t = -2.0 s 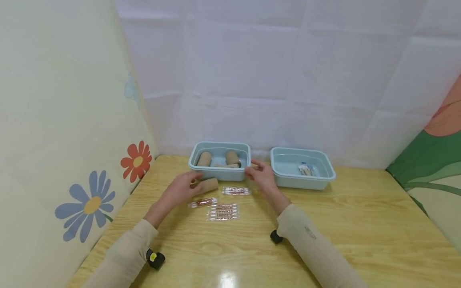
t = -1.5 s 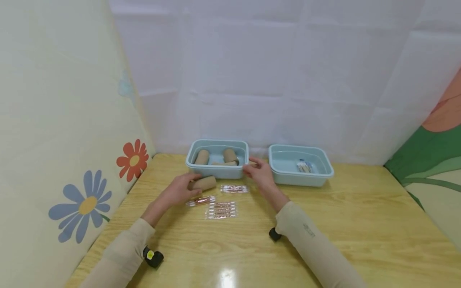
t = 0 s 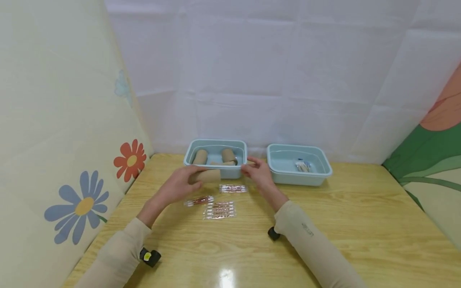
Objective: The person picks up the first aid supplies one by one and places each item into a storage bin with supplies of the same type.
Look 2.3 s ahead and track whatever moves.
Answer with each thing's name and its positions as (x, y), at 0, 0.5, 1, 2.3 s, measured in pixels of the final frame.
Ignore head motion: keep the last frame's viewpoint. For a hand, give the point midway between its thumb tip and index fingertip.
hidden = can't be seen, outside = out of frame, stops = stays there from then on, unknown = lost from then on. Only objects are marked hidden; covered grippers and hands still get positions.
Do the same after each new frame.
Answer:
tan bandage roll: (207, 176) (206, 170) (207, 159) (193, 144)
left hand: (191, 176) (189, 169) (192, 160) (180, 145)

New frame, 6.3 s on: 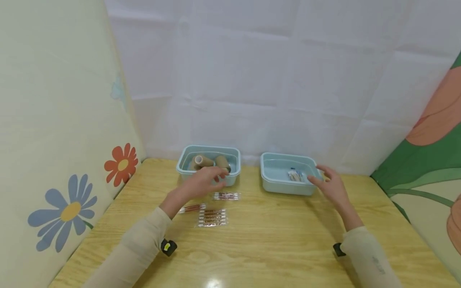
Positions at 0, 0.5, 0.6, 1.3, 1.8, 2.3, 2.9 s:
left hand: (213, 179) (216, 190) (214, 192) (212, 196) (212, 194) stops

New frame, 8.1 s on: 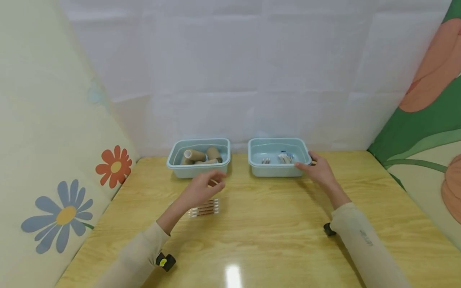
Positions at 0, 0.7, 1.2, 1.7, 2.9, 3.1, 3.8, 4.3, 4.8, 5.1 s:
wide packet of iodine swabs: (205, 208) (206, 207) (206, 206) (207, 206) (228, 191) (232, 189) (251, 176) (259, 168) (262, 160) (261, 155)
left hand: (211, 180) (195, 201) (195, 204) (196, 204) (216, 187) (221, 186) (239, 174) (248, 165) (250, 157) (248, 152)

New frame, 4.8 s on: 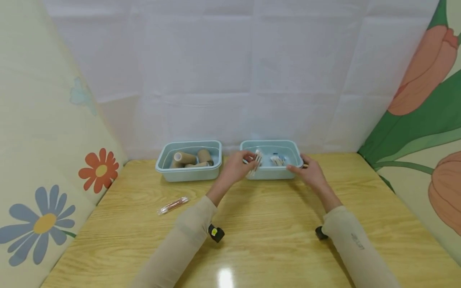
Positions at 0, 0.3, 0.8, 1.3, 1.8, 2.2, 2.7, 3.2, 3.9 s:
wide packet of iodine swabs: (254, 162) (253, 158) (247, 151) (251, 164) stops
left hand: (242, 159) (240, 155) (233, 148) (232, 146) (233, 147) (234, 148) (236, 153) (223, 166) (201, 178)

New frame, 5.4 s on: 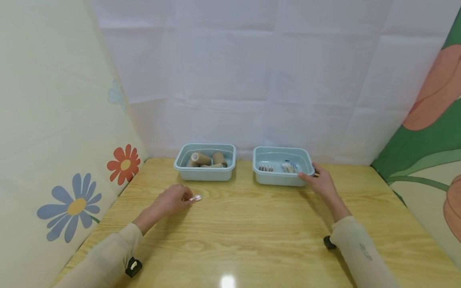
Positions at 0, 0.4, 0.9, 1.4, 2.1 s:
narrow packet of iodine swabs: (189, 200) (190, 198) (197, 194) (213, 188) (239, 170)
left hand: (179, 200) (180, 198) (187, 193) (201, 188) (227, 171)

